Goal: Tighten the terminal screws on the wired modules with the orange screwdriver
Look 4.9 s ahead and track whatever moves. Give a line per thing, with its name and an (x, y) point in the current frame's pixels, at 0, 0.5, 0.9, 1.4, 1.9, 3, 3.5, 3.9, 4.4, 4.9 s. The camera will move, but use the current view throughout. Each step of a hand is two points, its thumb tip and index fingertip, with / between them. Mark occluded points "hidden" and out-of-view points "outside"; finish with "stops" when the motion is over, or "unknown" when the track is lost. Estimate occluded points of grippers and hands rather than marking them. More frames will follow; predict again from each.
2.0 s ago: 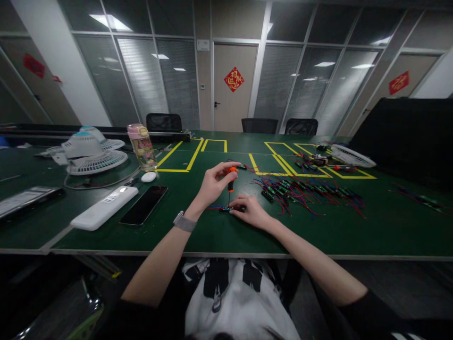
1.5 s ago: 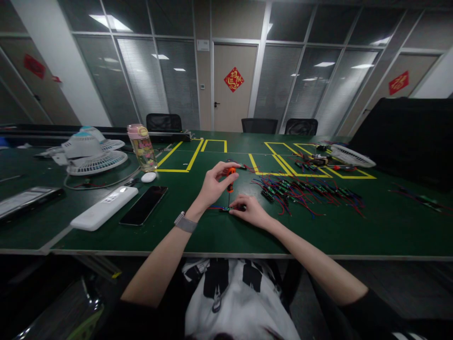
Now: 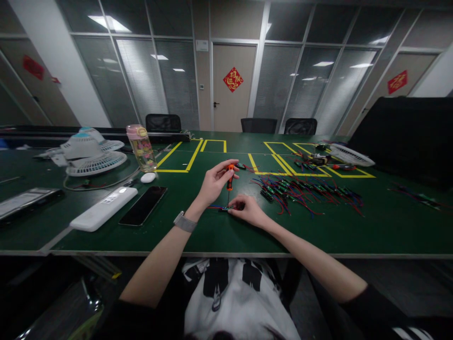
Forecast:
orange-handled screwdriver: (229, 184) (229, 185) (228, 185) (228, 185) (226, 183) (207, 169) (223, 199) (223, 195) stops
left hand: (234, 171)/(238, 162) (234, 171)/(237, 166) (236, 175)/(236, 166) (235, 174)/(236, 164) (232, 171)/(232, 162) (215, 164)/(219, 158) (228, 212)/(227, 207) (228, 207)/(227, 206) (229, 197)/(228, 198) (229, 200)/(228, 197)
right hand: (230, 211)/(228, 208) (229, 210)/(227, 208) (229, 211)/(228, 208) (229, 211)/(227, 209) (229, 211)/(227, 207) (234, 197)/(234, 200) (237, 195)/(237, 198) (238, 193)/(238, 196) (240, 192)/(239, 195) (236, 200)/(229, 197)

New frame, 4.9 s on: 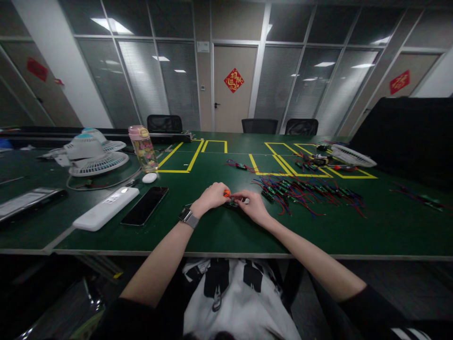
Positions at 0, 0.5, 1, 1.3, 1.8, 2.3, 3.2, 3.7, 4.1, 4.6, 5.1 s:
orange-handled screwdriver: (226, 193) (226, 192) (225, 193) (224, 191) (225, 191) (225, 194) (225, 190) (227, 192) (226, 192) (164, 214) (159, 217)
small module with red and blue wires: (233, 203) (234, 204) (233, 203) (231, 200) (233, 201) (234, 203) (257, 187) hidden hidden hidden hidden
left hand: (230, 200)/(230, 198) (229, 198)/(229, 199) (226, 199)/(229, 198) (226, 196)/(230, 197) (229, 200)/(230, 198) (226, 199)/(228, 200) (228, 194)/(230, 193) (228, 194)/(231, 193) (227, 193)/(229, 194) (183, 187)/(188, 187) (181, 191)/(185, 188)
right hand: (237, 200)/(231, 197) (230, 211)/(229, 202) (230, 210)/(229, 200) (234, 202)/(230, 199) (238, 200)/(232, 199) (231, 207)/(231, 204) (257, 190)/(260, 189) (240, 175)/(243, 172) (230, 175)/(240, 168) (231, 174)/(239, 168) (235, 173)/(238, 169)

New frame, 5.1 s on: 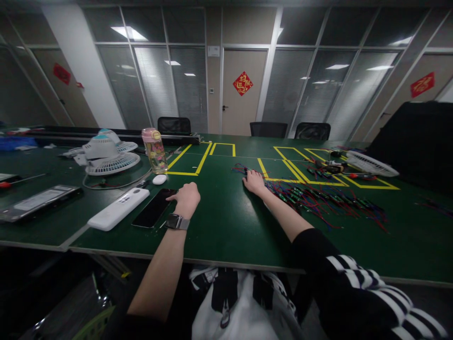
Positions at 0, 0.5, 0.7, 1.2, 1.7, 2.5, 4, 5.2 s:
orange-handled screwdriver: (168, 220) (166, 221) (167, 221) (162, 226) (157, 233) (160, 232) (242, 192) (245, 187)
small module with red and blue wires: (248, 172) (248, 173) (248, 173) (240, 190) (236, 196) (236, 205) (242, 211) (242, 212)
left hand: (190, 194)/(193, 191) (189, 194)/(193, 192) (190, 197)/(194, 194) (189, 198)/(193, 195) (178, 207)/(182, 203) (185, 204)/(186, 203) (248, 159)/(243, 175) (251, 172)/(257, 169)
right hand: (243, 178)/(247, 173) (251, 176)/(248, 175) (252, 176)/(248, 175) (245, 191)/(240, 190) (241, 197)/(236, 195) (240, 209)/(234, 206) (246, 213)/(242, 210) (243, 213)/(242, 211)

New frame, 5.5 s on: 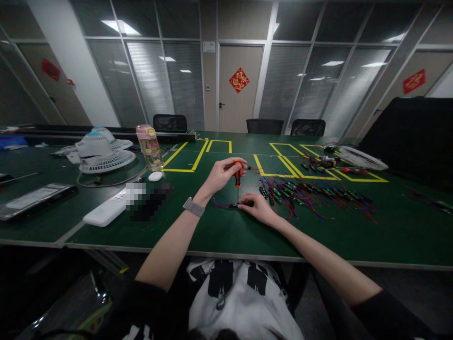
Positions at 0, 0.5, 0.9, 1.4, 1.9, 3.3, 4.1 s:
left hand: (243, 166)/(247, 164) (251, 169)/(251, 170) (248, 166)/(255, 164) (242, 166)/(253, 162) (247, 168)/(249, 164) (245, 168)/(244, 164) (239, 163)/(247, 159)

